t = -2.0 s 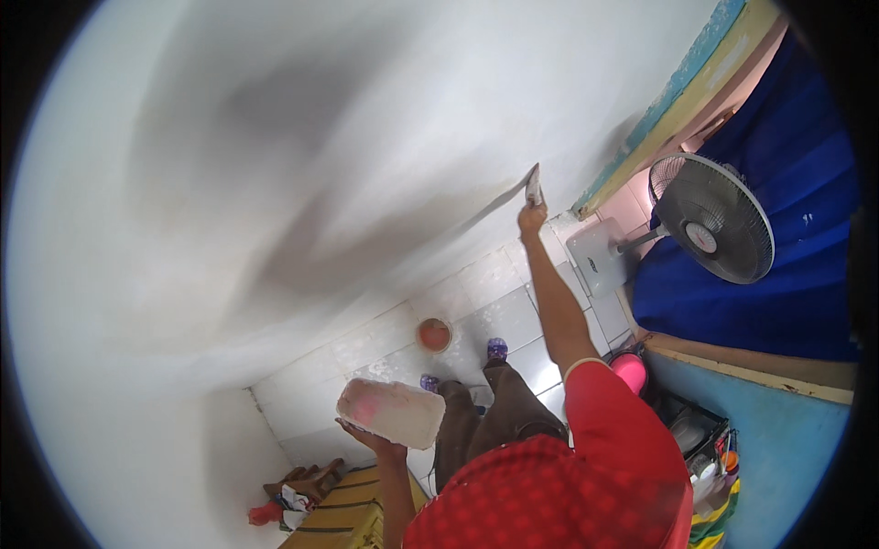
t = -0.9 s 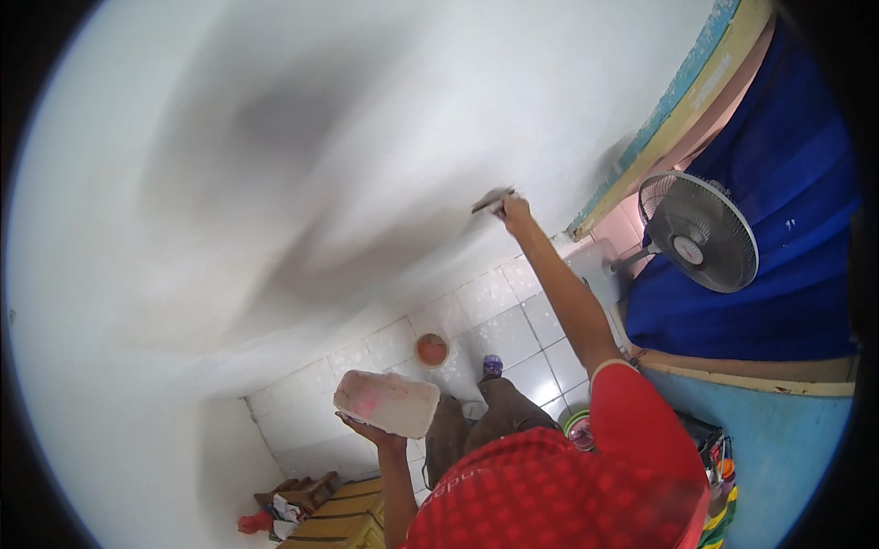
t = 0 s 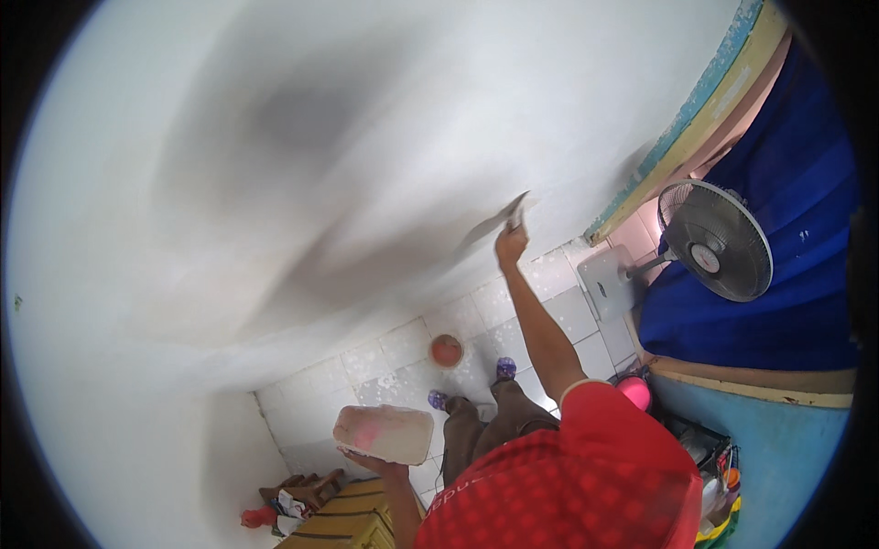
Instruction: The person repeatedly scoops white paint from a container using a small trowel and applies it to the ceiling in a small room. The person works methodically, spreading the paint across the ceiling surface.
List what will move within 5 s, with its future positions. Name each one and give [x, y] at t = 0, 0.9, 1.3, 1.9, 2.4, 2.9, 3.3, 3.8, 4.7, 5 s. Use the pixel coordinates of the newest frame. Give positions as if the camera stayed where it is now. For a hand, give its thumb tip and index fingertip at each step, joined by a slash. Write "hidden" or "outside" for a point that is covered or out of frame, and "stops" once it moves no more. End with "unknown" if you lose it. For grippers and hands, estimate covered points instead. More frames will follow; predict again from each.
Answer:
paint-smeared rectangular plastic container: [385, 434] [392, 424] [387, 425] [389, 426] [400, 415] [402, 405] [396, 417] [398, 408] [381, 463] [376, 471]
paint-covered red flat trowel: [516, 213] [552, 201] [458, 243] [481, 256] [500, 256] [519, 215] [533, 227] [555, 239] [410, 478] [403, 484]
left hand: [341, 442]/[353, 416] [347, 434]/[360, 404] [343, 432]/[354, 406] [347, 434]/[359, 405] [352, 423]/[363, 393] [356, 409]/[368, 381] [351, 427]/[363, 396] [355, 414]/[370, 384] [323, 478]/[333, 424] [332, 495]/[335, 436]
right hand: [507, 218]/[520, 211] [561, 208]/[556, 200] [470, 251]/[479, 232] [479, 265]/[479, 263] [515, 263]/[510, 257] [521, 212]/[517, 209] [537, 227]/[530, 221] [563, 253]/[560, 244] [439, 478]/[400, 474] [433, 488]/[390, 482]

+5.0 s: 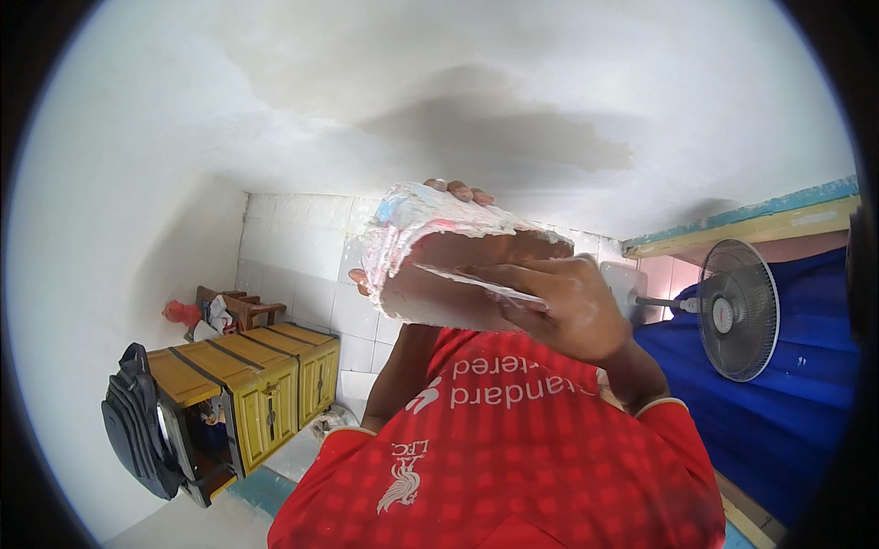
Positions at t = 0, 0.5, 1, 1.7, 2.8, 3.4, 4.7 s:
paint-smeared rectangular plastic container: [450, 255] [444, 260] [437, 256] [433, 251] [445, 250] [450, 244] [433, 234]
paint-covered red flat trowel: [481, 284] [485, 294] [470, 292] [468, 334] [473, 281] [476, 272] [539, 273]
left hand: [363, 262]/[436, 186] [341, 265]/[428, 192] [331, 263]/[424, 192] [323, 237]/[412, 176] [354, 250]/[419, 204] [368, 241]/[418, 197] [342, 216]/[414, 173]
right hand: [506, 310]/[475, 269] [490, 308]/[462, 279] [496, 304]/[462, 282] [488, 354]/[461, 336] [490, 295]/[477, 257] [489, 284]/[480, 262] [541, 298]/[528, 276]

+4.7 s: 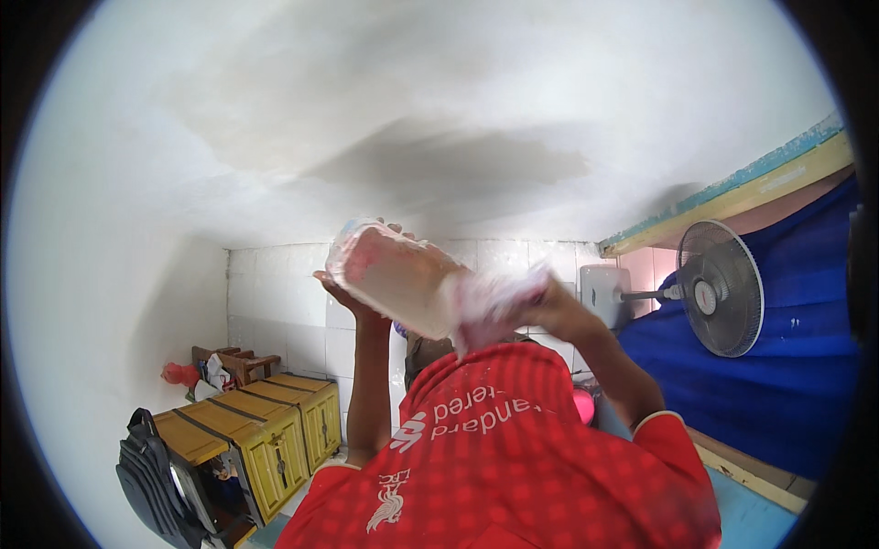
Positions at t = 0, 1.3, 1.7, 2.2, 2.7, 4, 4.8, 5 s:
paint-smeared rectangular plastic container: [394, 280] [385, 294] [382, 294] [372, 289] [384, 297] [390, 288] [383, 254] [374, 250]
paint-covered red flat trowel: [494, 302] [600, 155] [607, 173] [530, 189] [570, 155] [478, 205] [441, 248] [387, 232]
left hand: [310, 276]/[368, 226] [344, 287]/[359, 263] [341, 284]/[363, 258] [329, 283]/[352, 257] [342, 286]/[364, 263] [336, 279]/[364, 249] [309, 251]/[356, 215] [303, 259]/[349, 216]
right hand: [500, 325]/[485, 306] [606, 167]/[603, 161] [598, 179]/[602, 181] [532, 197]/[530, 191] [575, 154]/[572, 149] [488, 216]/[481, 208] [445, 264]/[453, 243] [408, 262]/[401, 235]

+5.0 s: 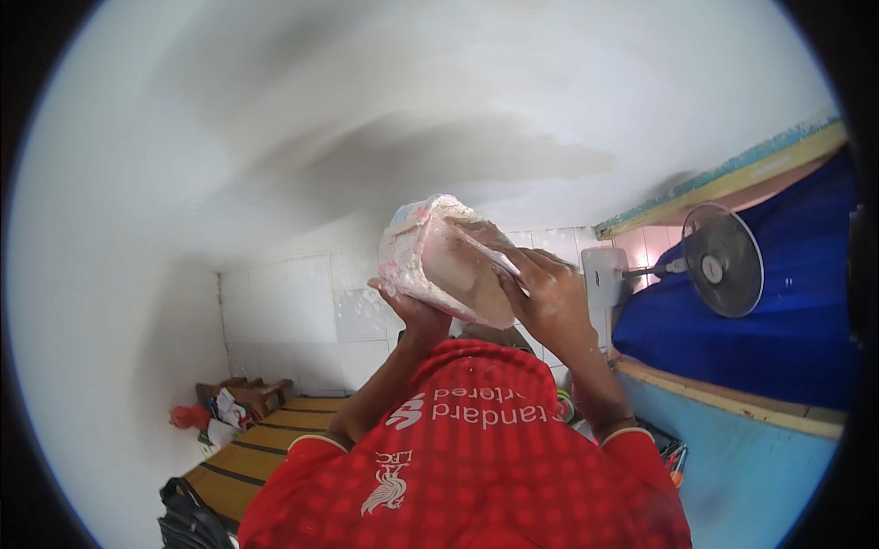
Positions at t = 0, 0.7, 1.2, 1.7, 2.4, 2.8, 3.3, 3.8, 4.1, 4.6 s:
paint-smeared rectangular plastic container: [442, 264] [414, 270] [406, 286] [402, 283] [406, 273] [403, 277] [406, 290] [415, 277] [417, 269] [424, 270]
paint-covered red flat trowel: [483, 246] [454, 256] [447, 255] [436, 261] [412, 258] [409, 256] [399, 273] [385, 304] [448, 295] [531, 262]
left hand: [360, 282]/[405, 228] [337, 301]/[376, 243] [353, 291]/[390, 234] [359, 285]/[395, 230] [355, 286]/[388, 230] [363, 276]/[395, 225] [366, 263]/[401, 220] [357, 257]/[406, 222] [334, 267]/[388, 231] [358, 239]/[396, 216]
right hand: [509, 276]/[502, 249] [470, 283]/[460, 259] [460, 282]/[455, 249] [453, 292]/[438, 252] [433, 281]/[420, 246] [430, 290]/[414, 251] [424, 297]/[400, 255] [420, 325]/[406, 298] [467, 301]/[463, 286] [548, 267]/[542, 258]

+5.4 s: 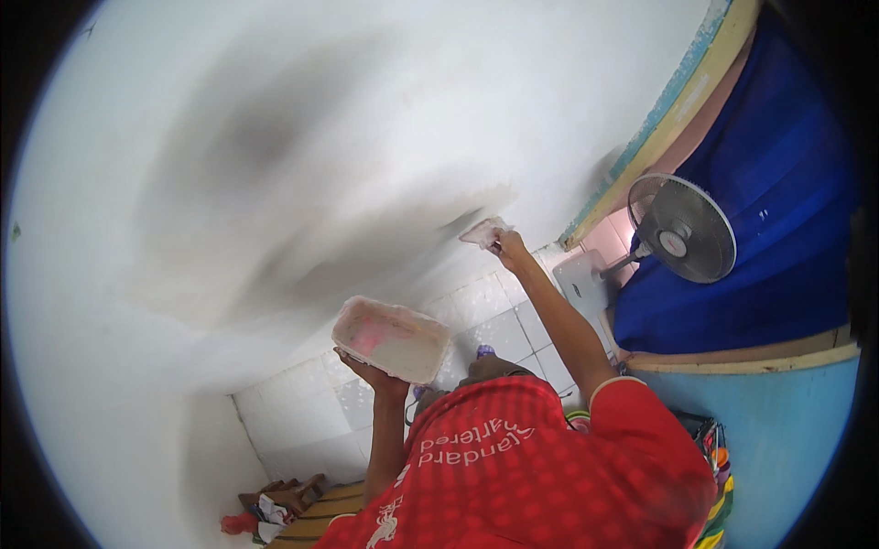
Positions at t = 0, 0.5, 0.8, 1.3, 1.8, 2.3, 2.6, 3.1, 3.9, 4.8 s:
paint-smeared rectangular plastic container: [391, 339] [404, 352] [399, 348] [396, 346] [380, 351] [381, 334] [384, 333] [398, 327] [403, 337] [410, 336]
paint-covered red flat trowel: [486, 233] [531, 195] [499, 232] [483, 238] [504, 203] [510, 196] [494, 236] [505, 180] [512, 238] [542, 204]
left hand: [357, 323]/[368, 314] [372, 337]/[378, 329] [361, 341]/[371, 327] [353, 353]/[368, 325] [334, 358]/[350, 328] [329, 339]/[346, 309] [336, 332]/[354, 304] [359, 321]/[375, 300] [357, 336]/[370, 312] [361, 342]/[374, 312]
right hand: [498, 225]/[494, 222] [543, 203]/[535, 201] [506, 232]/[500, 229] [495, 237]/[489, 235] [493, 214]/[499, 212] [499, 212]/[504, 208] [501, 242]/[495, 236] [519, 185]/[519, 179] [513, 227]/[507, 226] [553, 209]/[546, 205]

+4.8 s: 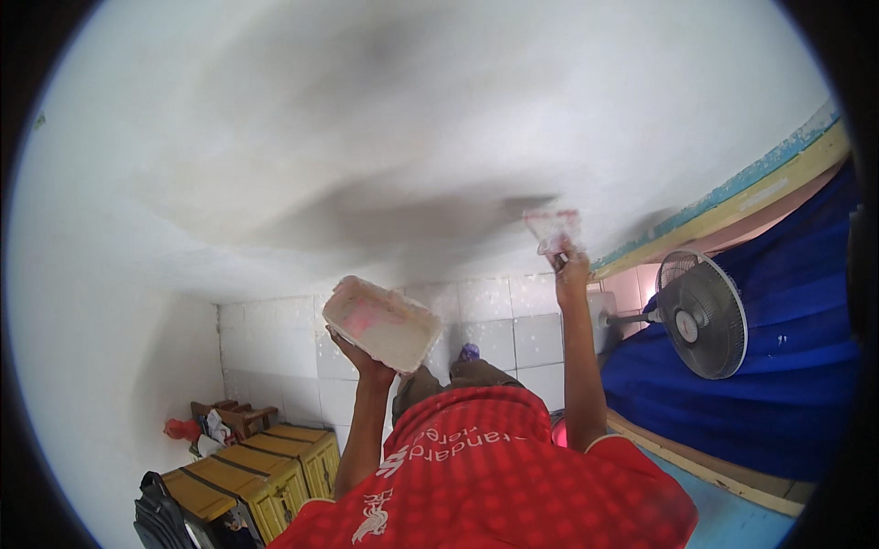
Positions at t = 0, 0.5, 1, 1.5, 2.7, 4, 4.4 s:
paint-smeared rectangular plastic container: [382, 323] [389, 313] [406, 310] [360, 315] [313, 323] stops
paint-covered red flat trowel: [555, 231] [575, 223] [579, 216] [391, 346] [305, 369] [333, 352] [318, 351]
left hand: [335, 316]/[356, 291] [338, 309]/[362, 282] [367, 289]/[392, 260] [292, 309]/[340, 263] [244, 311]/[299, 259] [240, 331]/[303, 267] [245, 319]/[299, 262]
right hand: [564, 239]/[559, 233] [582, 226]/[578, 222] [594, 237]/[588, 237] [416, 365]/[418, 344] [318, 386]/[318, 372] [336, 382]/[333, 371] [342, 377]/[342, 365]

